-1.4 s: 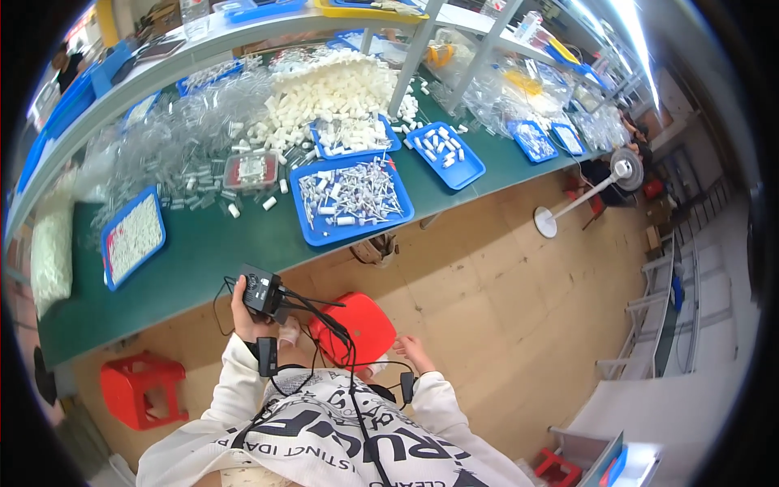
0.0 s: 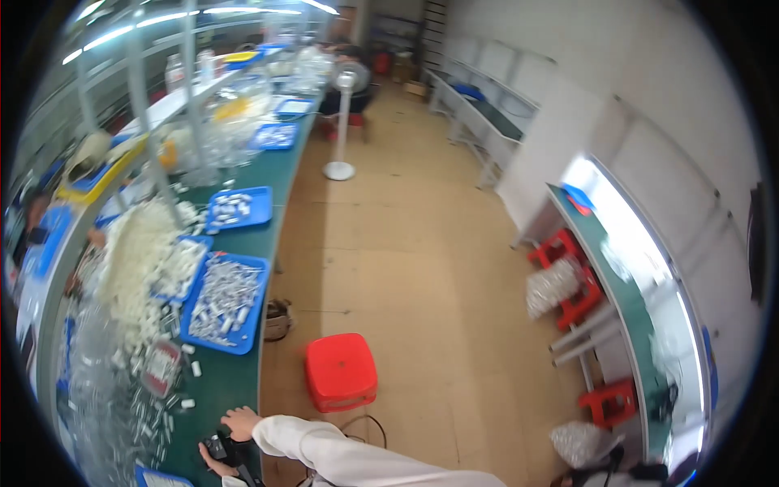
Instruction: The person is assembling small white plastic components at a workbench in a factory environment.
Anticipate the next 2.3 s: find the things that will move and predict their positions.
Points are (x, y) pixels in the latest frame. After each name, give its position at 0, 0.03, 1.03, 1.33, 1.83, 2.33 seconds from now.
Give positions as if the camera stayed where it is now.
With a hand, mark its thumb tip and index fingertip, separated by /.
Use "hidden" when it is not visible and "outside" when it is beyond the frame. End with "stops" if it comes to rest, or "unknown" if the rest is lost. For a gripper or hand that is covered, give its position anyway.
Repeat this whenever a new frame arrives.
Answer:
black electronic box with battery pack and cables: (224, 448) (228, 447) (211, 443) (210, 445) (207, 438) (207, 438)
left hand: (198, 441)/(210, 431) (200, 442)/(213, 433) (208, 449)/(215, 445) (203, 450)/(212, 446) (213, 452)/(226, 456) (211, 410)/(194, 398)
right hand: (238, 433)/(227, 419) (241, 436)/(229, 422) (362, 357)/(365, 360) (362, 323)/(364, 325) (322, 319)/(322, 315) (296, 331)/(301, 326)

